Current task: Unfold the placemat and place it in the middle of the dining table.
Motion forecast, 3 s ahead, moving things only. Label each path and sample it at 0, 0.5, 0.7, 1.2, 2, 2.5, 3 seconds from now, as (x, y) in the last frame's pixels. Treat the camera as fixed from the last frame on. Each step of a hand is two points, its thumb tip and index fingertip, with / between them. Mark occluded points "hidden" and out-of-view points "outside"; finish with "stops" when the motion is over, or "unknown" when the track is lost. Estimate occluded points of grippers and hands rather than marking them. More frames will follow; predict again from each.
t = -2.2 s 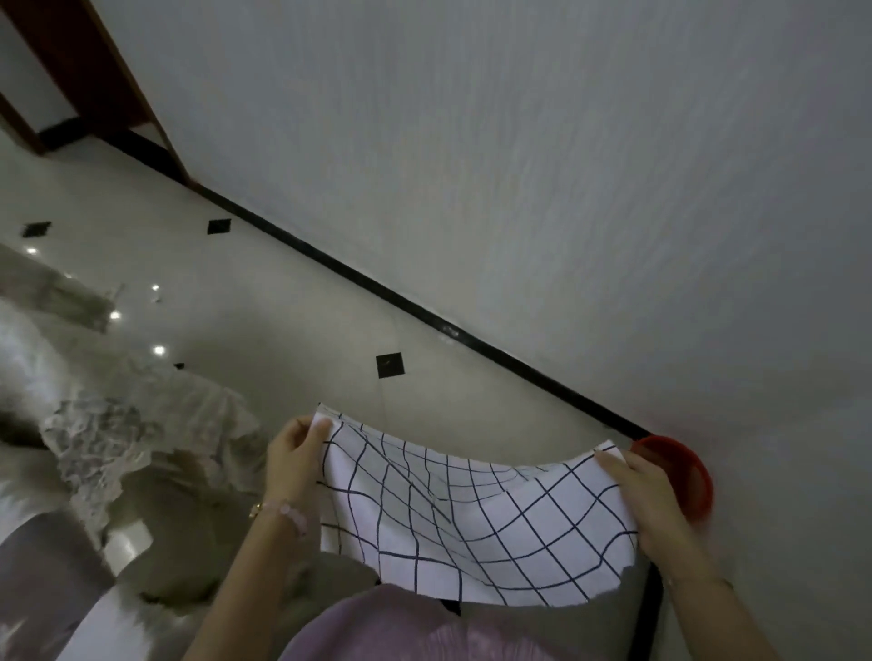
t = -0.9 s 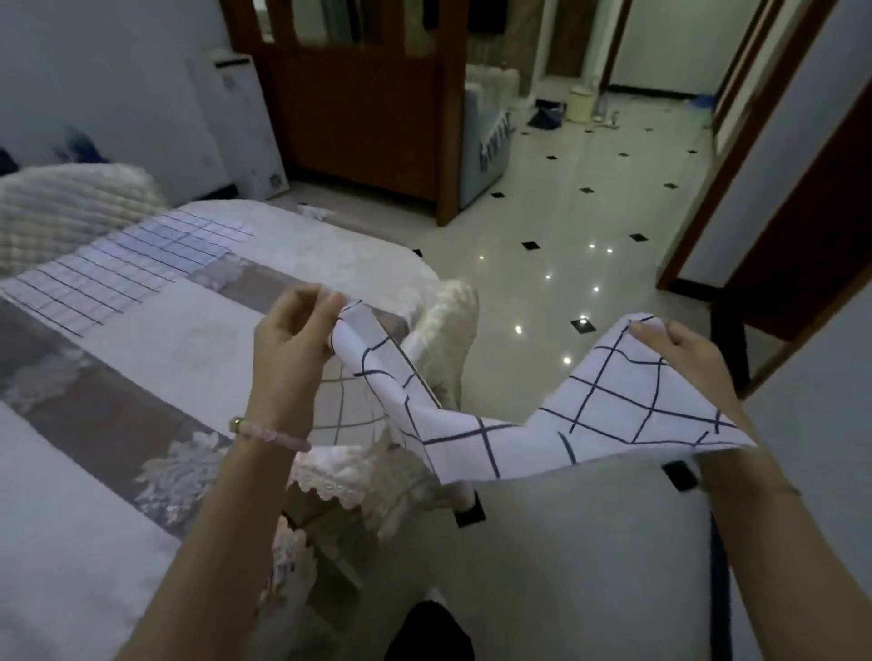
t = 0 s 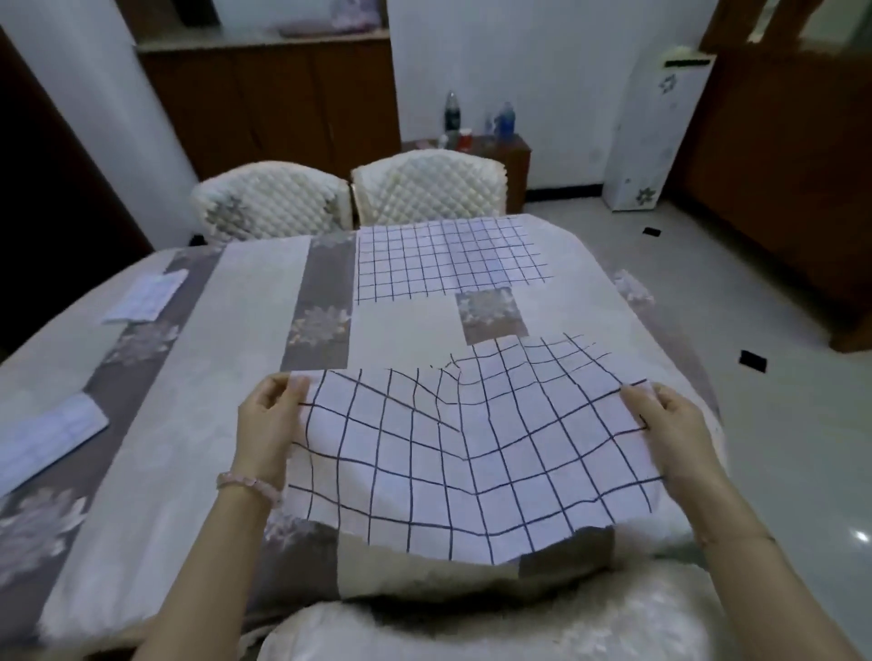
white grid-pattern placemat: (466, 450) (476, 424) (486, 429) stops
left hand: (305, 377)/(312, 381) (339, 422)/(344, 427) (352, 432)/(349, 432) (456, 472)/(452, 465) (468, 468)/(460, 461) (455, 458)/(452, 450) (398, 434)/(390, 405)
right hand: (624, 389)/(619, 399) (609, 405)/(604, 420) (618, 418)/(617, 437) (525, 430)/(516, 420) (546, 392)/(541, 373) (562, 437)/(552, 418) (567, 461)/(555, 431)

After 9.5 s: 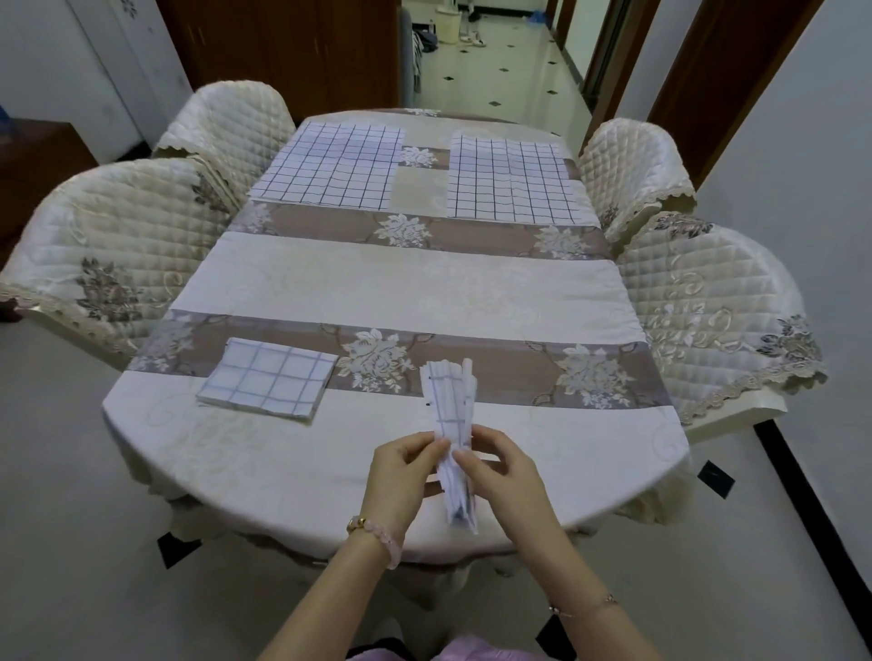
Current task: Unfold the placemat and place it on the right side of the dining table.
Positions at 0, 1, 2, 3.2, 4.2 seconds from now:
white grid-pattern placemat: (452, 433) (426, 444) (419, 426) (391, 441) (403, 454)
left hand: (443, 438)/(458, 435) (351, 407)/(352, 405) (430, 488)/(435, 497) (382, 500)/(364, 510) (453, 500)/(436, 470)
right hand: (456, 448)/(460, 427) (499, 459)/(489, 462) (502, 435)/(485, 448) (502, 448)/(490, 448) (458, 490)/(460, 503)

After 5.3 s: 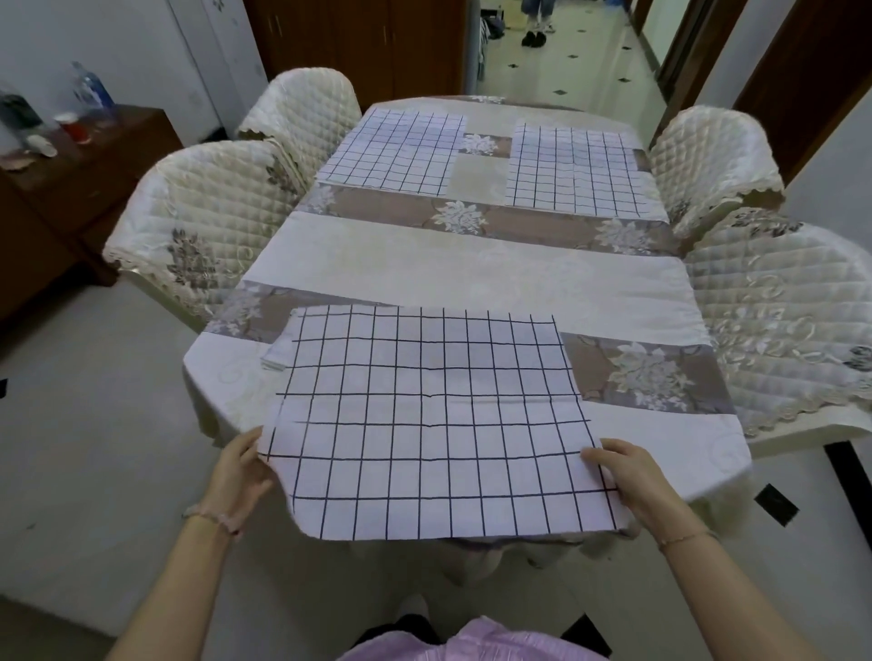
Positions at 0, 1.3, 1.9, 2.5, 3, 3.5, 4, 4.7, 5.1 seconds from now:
white grid-pattern placemat: (436, 423) (649, 502) outside outside outside (749, 225) (575, 303) (532, 326) (537, 347)
left hand: (268, 432)/(283, 427) (527, 357)/(531, 365) outside/(861, 561) outside outside outside (703, 311)/(715, 309) (634, 351)/(627, 362) (628, 393)/(619, 405)
right hand: (583, 452)/(579, 450) outside outside outside outside outside (700, 132)/(705, 136) (622, 180)/(633, 191) (615, 221)/(614, 229)

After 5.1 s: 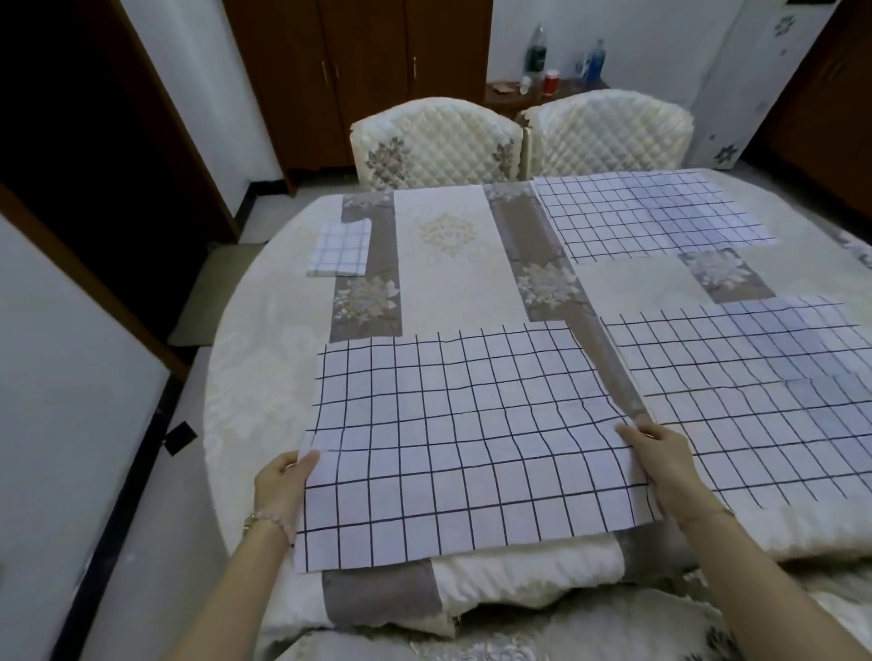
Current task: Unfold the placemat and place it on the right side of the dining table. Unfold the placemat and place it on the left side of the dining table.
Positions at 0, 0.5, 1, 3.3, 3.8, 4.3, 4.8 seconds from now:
white grid-pattern placemat: (466, 439) (465, 441) (356, 282) stops
left hand: (318, 454)/(317, 457) (319, 491)/(299, 471) (224, 598)/(231, 587) unknown
right hand: (618, 428)/(620, 442) (626, 458)/(634, 437) (485, 434)/(475, 430) unknown

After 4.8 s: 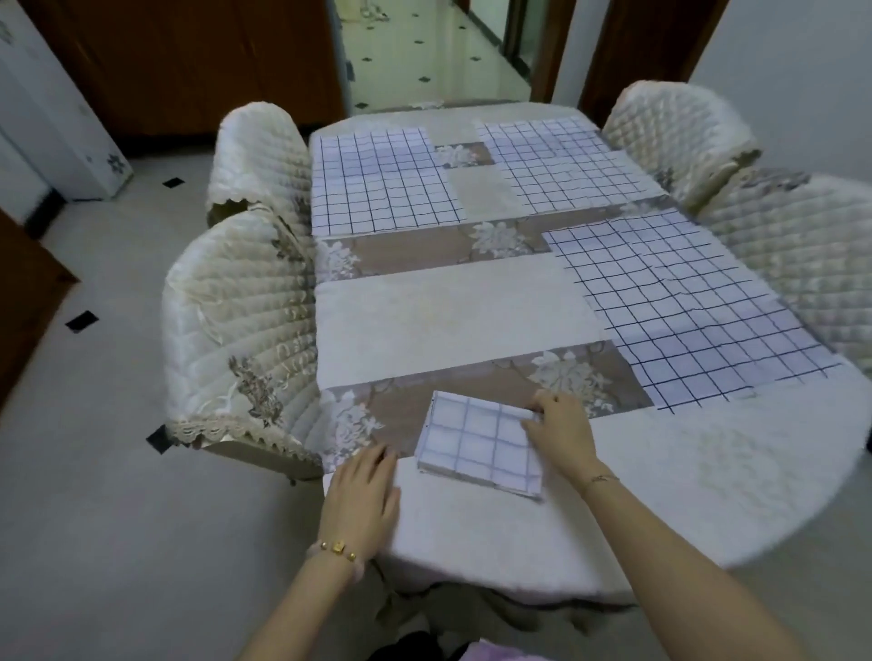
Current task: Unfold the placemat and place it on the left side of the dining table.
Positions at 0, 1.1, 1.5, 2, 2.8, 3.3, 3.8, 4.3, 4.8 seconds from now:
white grid-pattern placemat: (481, 443) (450, 436) (448, 430) (472, 464) (517, 479) (501, 483) (483, 473) (486, 457) (472, 451)
left hand: (391, 493)/(386, 474) (451, 432)/(446, 444) (437, 428)/(436, 437) (405, 494)/(404, 498) (475, 427)/(479, 434) (499, 429)/(488, 437) (460, 409)/(456, 423) (390, 390)/(396, 396) (364, 390)/(360, 390)
right hand: (528, 424)/(529, 415) (490, 451)/(493, 425) (488, 451)/(491, 466) (558, 467)/(555, 471) (594, 429)/(588, 423) (499, 414)/(497, 410) (520, 405)/(510, 410) (576, 399)/(563, 400) (606, 448)/(582, 462)

